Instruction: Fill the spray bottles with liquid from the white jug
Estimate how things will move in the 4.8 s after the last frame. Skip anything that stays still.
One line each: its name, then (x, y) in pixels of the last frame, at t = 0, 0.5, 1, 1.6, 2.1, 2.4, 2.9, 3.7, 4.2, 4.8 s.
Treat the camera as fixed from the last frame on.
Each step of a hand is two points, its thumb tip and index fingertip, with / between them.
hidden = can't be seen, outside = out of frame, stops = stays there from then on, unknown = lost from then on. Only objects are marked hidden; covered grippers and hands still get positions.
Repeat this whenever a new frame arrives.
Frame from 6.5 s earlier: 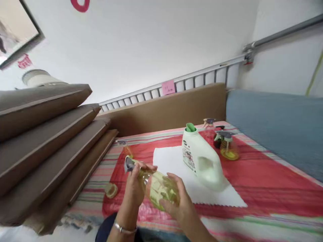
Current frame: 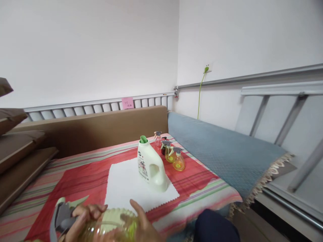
white detergent jug with green spout: (151, 165) (151, 165) (151, 165) (151, 165) (151, 165) (151, 168) (155, 181) (158, 182) (155, 175) (152, 172)
yellow translucent spray bottle: (110, 227) (117, 234) (149, 208) (120, 207) (119, 209) (119, 209) (120, 210) (122, 210) stops
grey spray head with tube: hidden (63, 216) outside (104, 203) (106, 200) (108, 203) (109, 203) (114, 202) (116, 201) (117, 201)
right hand: (135, 223)/(120, 212) outside/(128, 216) (157, 208)/(152, 203) (120, 227)/(122, 192) (132, 209)/(128, 192) (158, 165)/(159, 162) (152, 166)/(157, 166) (151, 183)/(151, 177) (145, 181)/(146, 175) (142, 181)/(144, 175)

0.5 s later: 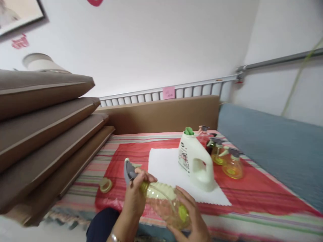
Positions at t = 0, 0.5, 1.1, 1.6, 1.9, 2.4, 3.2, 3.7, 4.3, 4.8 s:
white detergent jug with green spout: (195, 161) (195, 161) (195, 161) (195, 161) (195, 161) (202, 175) (208, 177) (206, 169) (204, 165) (203, 163)
yellow translucent spray bottle: (167, 203) (192, 198) (162, 184) (160, 185) (160, 186) (160, 186) (162, 188) stops
grey spray head with tube: (130, 171) (96, 160) (150, 175) (150, 174) (150, 176) (152, 178) (155, 178) stops
left hand: (145, 173)/(144, 181) (116, 155)/(118, 161) (163, 181)/(158, 169) (159, 178)/(156, 173) (160, 181)/(157, 178) (160, 182)/(157, 174) (162, 184)/(160, 182) (162, 185)/(160, 183) stops
right hand: (170, 225)/(172, 194) (203, 201)/(194, 194) (162, 200)/(163, 173) (172, 190)/(168, 175) (205, 161)/(206, 158) (201, 159)/(205, 161) (198, 175)/(198, 169) (194, 171)/(193, 165) (190, 169)/(192, 164) (190, 169)/(192, 164)

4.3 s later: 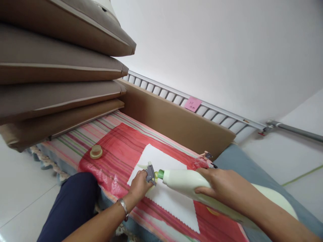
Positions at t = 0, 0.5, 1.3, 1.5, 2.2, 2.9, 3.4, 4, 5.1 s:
white detergent jug with green spout: (217, 193) (218, 192) (220, 188) (220, 186) (222, 178) (220, 168) (201, 213) (208, 178) (184, 169)
yellow translucent spray bottle: (151, 184) (152, 184) (152, 184) (152, 184) (152, 183) (153, 182) (150, 180) (155, 172) (163, 175)
grey spray head with tube: (150, 173) (150, 172) (150, 173) (150, 173) (150, 173) (150, 173) (144, 168) (146, 160) (151, 136)
left hand: (152, 182)/(150, 180) (151, 181)/(149, 180) (151, 181)/(149, 180) (152, 181)/(149, 180) (152, 181)/(150, 180) (151, 182)/(149, 181) (151, 175)/(149, 168) (153, 168)/(150, 161) (163, 142)/(158, 136)
right hand: (198, 188)/(201, 184) (199, 188)/(202, 184) (197, 186)/(202, 181) (196, 185)/(200, 179) (193, 180)/(193, 174) (187, 176)/(186, 179) (196, 183)/(197, 187) (219, 172)/(217, 178) unknown

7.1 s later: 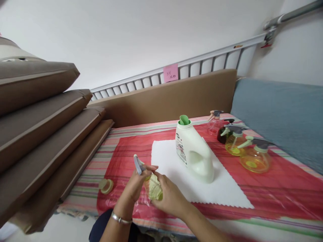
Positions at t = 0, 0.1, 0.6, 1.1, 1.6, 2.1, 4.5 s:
yellow translucent spray bottle: (154, 188) (154, 194) (159, 216) (165, 224) (168, 235) (168, 235) (283, 186)
grey spray head with tube: (139, 165) (140, 166) (138, 171) (139, 172) (150, 175) (143, 191) (279, 159)
left hand: (152, 170)/(154, 169) (153, 175)/(156, 170) (151, 184)/(159, 179) (155, 191)/(150, 181) (156, 208)/(152, 177) (156, 207)/(159, 183) (188, 219)/(180, 191)
right hand: (155, 200)/(153, 172) (155, 206)/(153, 176) (156, 223)/(155, 181) (158, 229)/(161, 182) (163, 240)/(162, 186) outside/(159, 189) (285, 191)/(294, 175)

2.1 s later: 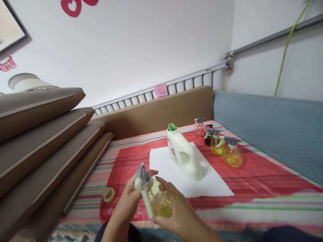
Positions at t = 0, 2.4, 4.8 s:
white detergent jug with green spout: (183, 153) (183, 153) (169, 162)
yellow translucent spray bottle: (159, 200) (251, 173) (251, 174)
grey spray head with tube: (142, 178) (245, 153) (247, 153)
left hand: (151, 183)/(153, 172) (179, 203)/(174, 186) (170, 166)/(166, 171)
right hand: (158, 218)/(155, 179) (251, 176)/(259, 164) (229, 204)/(219, 195)

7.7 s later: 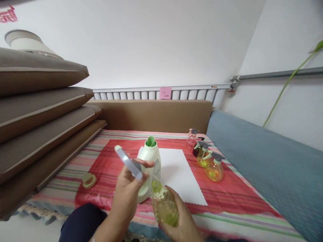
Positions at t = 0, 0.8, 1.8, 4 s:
white detergent jug with green spout: (149, 166) (148, 170) (157, 173) (146, 166)
yellow translucent spray bottle: (165, 204) (181, 180) (200, 150) (167, 197)
grey spray head with tube: (130, 164) (126, 178) (142, 162) hidden
left hand: (147, 167)/(143, 163) (136, 175)/(134, 164) (153, 167)/(154, 156) unknown
right hand: (163, 221)/(165, 187) (180, 190)/(181, 166) (207, 156)/(196, 140) (171, 211)/(167, 183)

